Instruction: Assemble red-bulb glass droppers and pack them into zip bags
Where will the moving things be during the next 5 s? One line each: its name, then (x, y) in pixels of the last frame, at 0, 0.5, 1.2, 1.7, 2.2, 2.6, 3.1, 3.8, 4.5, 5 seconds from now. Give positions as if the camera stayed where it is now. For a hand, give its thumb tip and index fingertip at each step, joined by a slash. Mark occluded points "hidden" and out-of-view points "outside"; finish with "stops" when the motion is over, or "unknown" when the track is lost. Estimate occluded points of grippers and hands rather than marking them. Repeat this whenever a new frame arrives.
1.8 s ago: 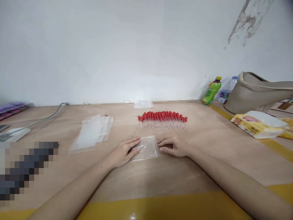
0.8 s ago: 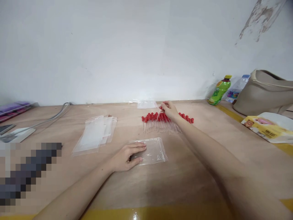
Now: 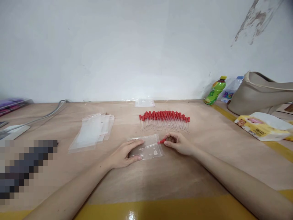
red-bulb glass dropper: (156, 144) (148, 151) stops
red-bulb glass dropper: hidden hidden (156, 117) (172, 130) (154, 145) (149, 149) stops
red-bulb glass dropper: hidden hidden hidden hidden hidden hidden (160, 119) (172, 134) (153, 146) (150, 146)
right hand: (164, 143)/(164, 141) (159, 147)/(156, 148) (153, 110)/(154, 112) (178, 119)/(179, 122) (164, 142)/(164, 141) (165, 134)/(164, 135) (158, 112)/(157, 112) (180, 126)/(179, 129) (165, 143)/(162, 142) (165, 136)/(162, 136)

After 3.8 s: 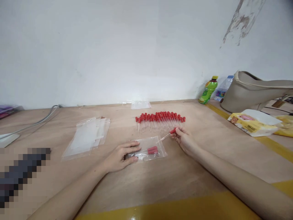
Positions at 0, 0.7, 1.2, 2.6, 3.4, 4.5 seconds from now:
red-bulb glass dropper: (167, 135) (148, 148) (145, 150) stops
red-bulb glass dropper: hidden hidden hidden (154, 144) (145, 147) (145, 147)
right hand: (175, 127)/(175, 129) (162, 144)/(159, 143) (161, 137)/(159, 137) (163, 142)/(163, 139) (161, 139)/(160, 141) (173, 114)/(174, 115)

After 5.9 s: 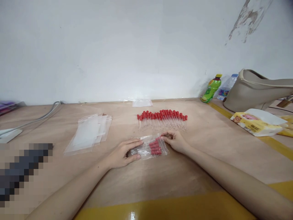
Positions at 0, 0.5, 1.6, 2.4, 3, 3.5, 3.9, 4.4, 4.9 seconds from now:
clear zip bag: (147, 147) (147, 147) (147, 147) (147, 148) (148, 147) (147, 147) (147, 147) (133, 155) (128, 145)
red-bulb glass dropper: hidden hidden (164, 120) (171, 128) (169, 131) (160, 134) (158, 136) (169, 135) (170, 136)
left hand: (139, 157)/(144, 142) (139, 157)/(145, 142) (139, 157)/(144, 143) (138, 157)/(144, 143) (139, 157)/(144, 143) (138, 157)/(144, 141) (139, 156)/(144, 141) (120, 153)/(128, 143) (134, 155)/(129, 139)
right hand: (161, 137)/(161, 137) (158, 138)/(155, 139) (164, 116)/(165, 116) (169, 123)/(176, 116) (171, 127)/(173, 126) (168, 131)/(169, 130) (164, 135)/(166, 134) (174, 125)/(174, 126) (172, 126)/(174, 127)

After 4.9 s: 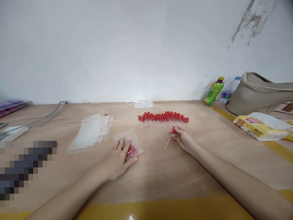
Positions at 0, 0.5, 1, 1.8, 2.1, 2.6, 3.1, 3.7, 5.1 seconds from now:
clear zip bag: (129, 145) (123, 125) stops
clear zip bag: (86, 135) (86, 135) (86, 131) (148, 143) (150, 144) (149, 144) (149, 145) (148, 148) (150, 143)
red-bulb glass dropper: (170, 138) (169, 139) (169, 139) (169, 130) (163, 135) (152, 145) (149, 146) (149, 153) (149, 148)
left hand: (135, 156)/(130, 139) (117, 127)/(112, 117) (100, 125)/(99, 130) (143, 156)/(148, 142) (143, 155)/(148, 137) (144, 155)/(150, 137) (144, 153)/(151, 143) (143, 159)/(148, 143) (142, 152)/(149, 143)
right hand: (173, 128)/(175, 128) (172, 127)/(174, 129) (172, 127)/(173, 129) (178, 124)/(180, 125) (170, 130)/(171, 129) (160, 144)/(159, 144) (159, 147)/(159, 144) (158, 152)/(159, 152) (166, 107)/(164, 108)

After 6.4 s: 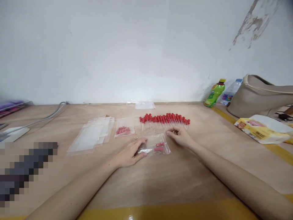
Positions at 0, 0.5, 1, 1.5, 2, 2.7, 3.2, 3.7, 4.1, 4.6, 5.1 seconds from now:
red-bulb glass dropper: hidden (159, 124) (173, 129) (161, 139) (151, 145) stops
red-bulb glass dropper: hidden hidden hidden hidden hidden (162, 125) (174, 129) (162, 137) (154, 142) (150, 144) (150, 144)
left hand: (146, 153)/(148, 144) (146, 153)/(144, 152) (146, 153)/(150, 142) (146, 153)/(150, 140) (146, 153)/(151, 141) (146, 153)/(151, 143) (146, 153)/(150, 143) (146, 153)/(150, 138) (146, 153)/(149, 135) (146, 153)/(149, 142) (146, 153)/(148, 144)
right hand: (167, 133)/(167, 134) (159, 123)/(159, 122) (170, 126)/(176, 117) (168, 137)/(167, 135) (162, 144)/(159, 140) (162, 122)/(162, 120) (171, 125)/(177, 117) (167, 134)/(169, 132) (163, 139)/(165, 134) (167, 125)/(167, 125) (165, 118)/(166, 120)

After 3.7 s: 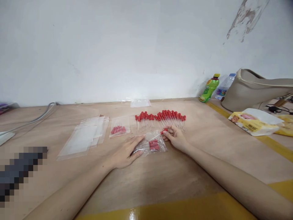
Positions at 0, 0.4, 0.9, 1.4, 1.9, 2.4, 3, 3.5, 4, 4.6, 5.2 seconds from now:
clear zip bag: (148, 142) (149, 143) (149, 143) (150, 144) (151, 146) (150, 146) (149, 146) (149, 144) (149, 145) (154, 135) (128, 130)
red-bulb glass dropper: (157, 136) (150, 141) (146, 144) (146, 144) (146, 144) (146, 144) (146, 144) (146, 144) (146, 144) hidden hidden
red-bulb glass dropper: hidden hidden hidden (162, 122) (171, 128) (167, 132) (159, 137) (151, 141) (148, 141) hidden hidden
left hand: (142, 152)/(146, 137) (142, 152)/(145, 134) (142, 152)/(145, 141) (142, 153)/(145, 143) (143, 154)/(145, 145) (143, 154)/(145, 146) (143, 154)/(147, 140) (143, 155)/(147, 140) (143, 155)/(148, 141) (139, 146)/(140, 136) (131, 129)/(127, 124)
right hand: (163, 132)/(165, 129) (160, 137)/(161, 132) (163, 122)/(164, 123) (161, 115)/(163, 118) (167, 127)/(176, 117) (167, 129)/(173, 125) (164, 137)/(165, 135) (161, 139)/(161, 136) (160, 133)/(161, 136) (164, 133)/(161, 131) (158, 143)/(158, 145)

